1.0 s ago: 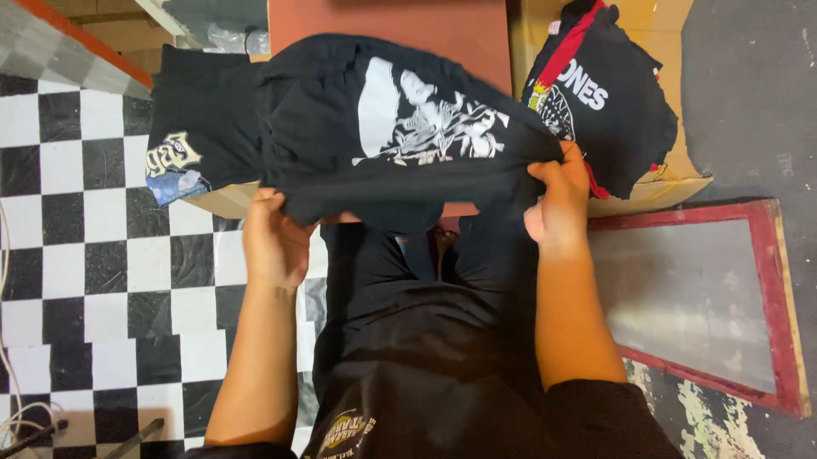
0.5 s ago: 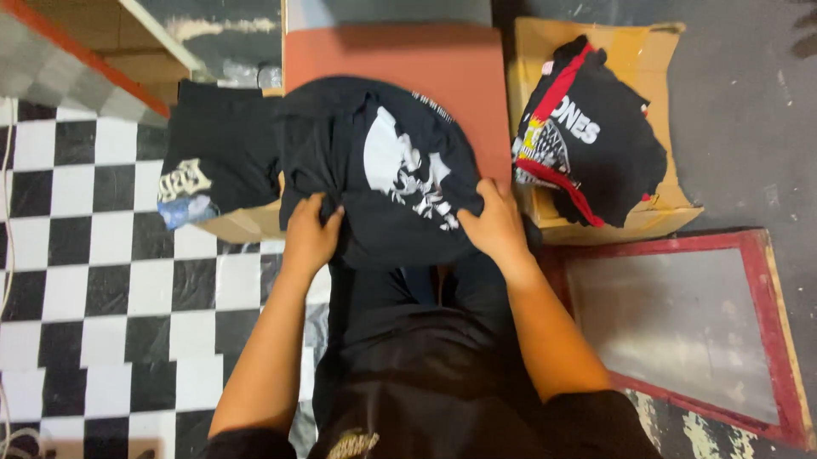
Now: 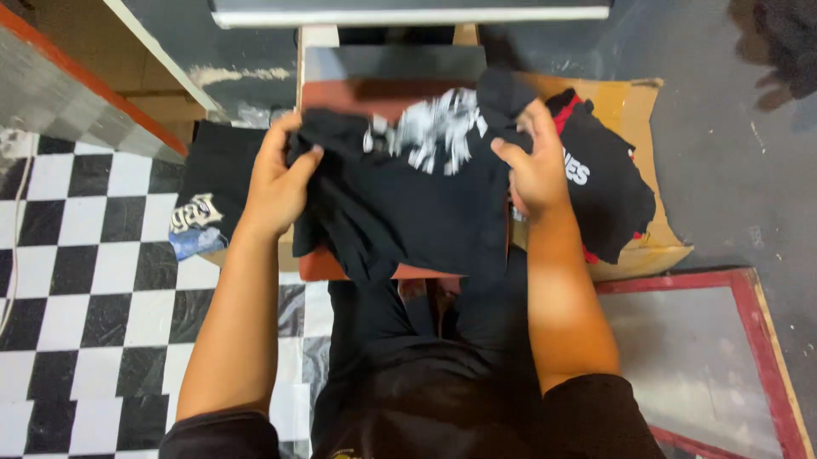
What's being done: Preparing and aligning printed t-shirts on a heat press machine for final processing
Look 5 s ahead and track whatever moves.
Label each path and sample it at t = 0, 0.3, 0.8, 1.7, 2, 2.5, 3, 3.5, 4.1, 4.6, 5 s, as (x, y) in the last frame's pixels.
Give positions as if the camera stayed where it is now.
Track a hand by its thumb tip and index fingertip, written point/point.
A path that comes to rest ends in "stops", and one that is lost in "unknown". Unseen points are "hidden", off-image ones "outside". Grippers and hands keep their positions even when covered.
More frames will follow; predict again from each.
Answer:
black shirt with white woman-and-rifle print: (406, 179) (398, 157) (409, 152) (415, 168) (412, 171) (414, 177) (409, 179) (409, 177) (412, 182) (404, 176) (397, 156)
left hand: (317, 153)/(314, 121) (346, 178)/(287, 144) (324, 204)/(313, 204) (331, 218)/(305, 213) (317, 220)/(308, 219) (306, 178)/(294, 180) (297, 197)/(267, 190) (300, 232)/(289, 230) (304, 251)/(289, 250) (341, 262)/(313, 220) (326, 239)/(301, 201)
right hand: (490, 143)/(518, 90) (458, 180)/(496, 148) (474, 212)/(483, 208) (499, 215)/(525, 204) (506, 223)/(517, 216) (496, 229)/(522, 212) (509, 236)/(528, 216) (519, 238)/(534, 221) (522, 241)/(545, 214) (475, 262)/(487, 212) (475, 233)/(484, 204)

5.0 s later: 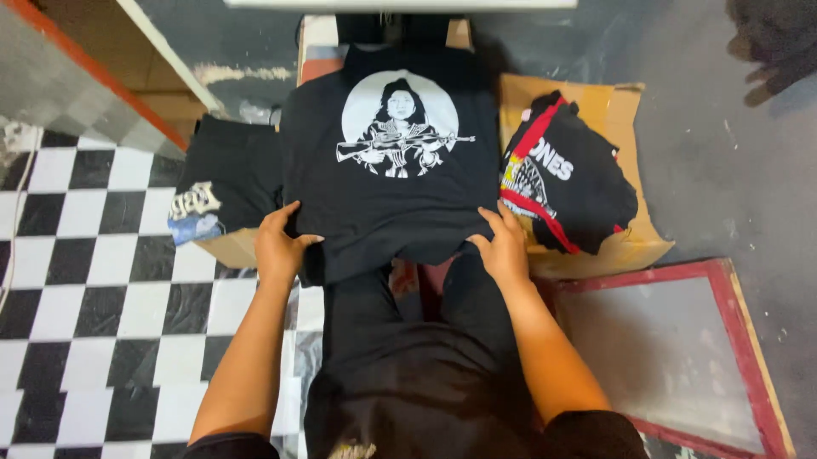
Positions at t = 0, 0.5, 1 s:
black shirt with white woman-and-rifle print: (394, 161) (392, 127) (396, 132)
left hand: (322, 242)/(298, 204) (328, 211)/(301, 176) (362, 217)/(334, 161)
right hand: (471, 237)/(480, 209) (467, 207)/(475, 176) (459, 225)/(453, 175)

